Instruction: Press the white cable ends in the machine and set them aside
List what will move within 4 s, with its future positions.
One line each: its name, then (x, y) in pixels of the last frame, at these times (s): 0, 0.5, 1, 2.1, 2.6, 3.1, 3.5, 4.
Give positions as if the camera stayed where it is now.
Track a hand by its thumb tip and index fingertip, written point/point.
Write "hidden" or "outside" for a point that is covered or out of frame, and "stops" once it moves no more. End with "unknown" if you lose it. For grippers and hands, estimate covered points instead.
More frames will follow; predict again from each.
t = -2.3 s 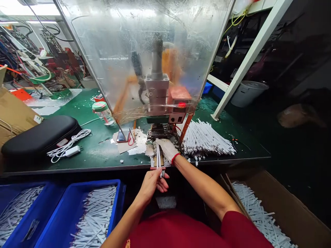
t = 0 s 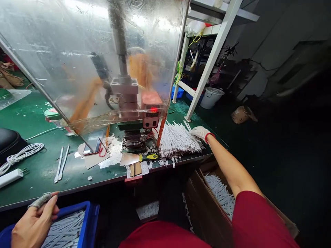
pair of short white cables: hidden (189, 125) (167, 151) (137, 164) (133, 162) (134, 162) (134, 163) (139, 163)
right hand: (190, 133)/(192, 135) (190, 130)/(191, 131) (169, 142)/(170, 146) (138, 155)/(141, 160) (134, 155)/(138, 158) (134, 154)/(138, 157) (134, 153)/(136, 156) (135, 145)/(133, 150)

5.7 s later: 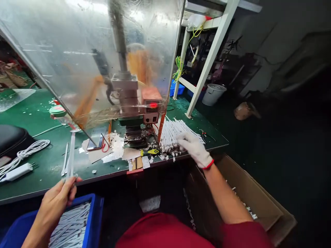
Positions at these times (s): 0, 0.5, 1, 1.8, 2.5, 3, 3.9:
pair of short white cables: (71, 156) (87, 153) (84, 155) stops
pair of short white cables: hidden hidden (196, 116) (155, 150) (137, 156) (136, 154) (138, 157)
left hand: (74, 182)/(79, 186) (92, 163)/(84, 170) unknown

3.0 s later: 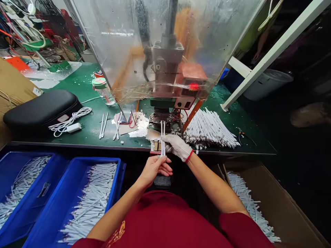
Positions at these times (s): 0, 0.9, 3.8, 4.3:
pair of short white cables: (163, 138) (163, 141) (120, 128) (120, 128)
left hand: (167, 155)/(170, 162) (167, 152)/(171, 162) (139, 156)/(138, 153) (144, 162)/(144, 161)
right hand: (160, 137)/(160, 141) (161, 126)/(159, 129) unknown

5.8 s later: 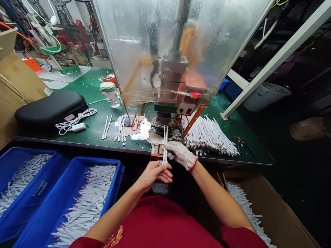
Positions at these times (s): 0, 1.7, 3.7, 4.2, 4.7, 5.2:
pair of short white cables: (165, 145) (163, 144) hidden (115, 129) stops
pair of short white cables: hidden hidden (229, 130) (228, 131) (233, 128) (221, 129)
left hand: (169, 164)/(171, 169) (167, 154)/(172, 167) unknown
right hand: (164, 144)/(165, 150) (162, 130)/(162, 133) (229, 139)/(230, 141) (229, 141)/(229, 142) (231, 131)/(233, 137) (216, 133)/(214, 136)

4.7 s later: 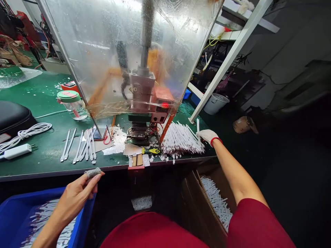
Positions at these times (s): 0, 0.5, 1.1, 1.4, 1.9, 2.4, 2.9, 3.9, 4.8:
pair of short white cables: (198, 130) (188, 132) (159, 157) (157, 155) (154, 164) (152, 165) (151, 160) (142, 153) (142, 155)
right hand: (196, 133)/(199, 137) (185, 136)/(184, 139) (156, 155)/(155, 161) (154, 158)/(152, 161) (153, 169)/(149, 168) (151, 174)/(147, 175) (151, 177)/(146, 177) (140, 153)/(143, 159) (139, 150)/(142, 155)

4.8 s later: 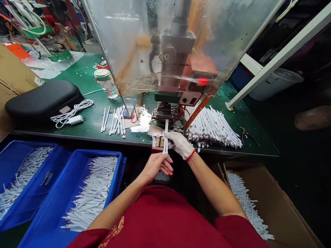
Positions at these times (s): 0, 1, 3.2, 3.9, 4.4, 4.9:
pair of short white cables: hidden hidden (245, 116) (188, 146) (180, 140) (172, 138)
left hand: (169, 152)/(172, 161) (168, 147)/(174, 159) (128, 151)/(128, 147) (183, 160)/(186, 165) (176, 163)/(177, 167) (173, 159)/(174, 164)
right hand: (164, 133)/(166, 138) (163, 120)/(164, 125) (244, 119)/(244, 126) (189, 140)/(188, 146) (176, 140)/(179, 148) (170, 136)/(171, 141)

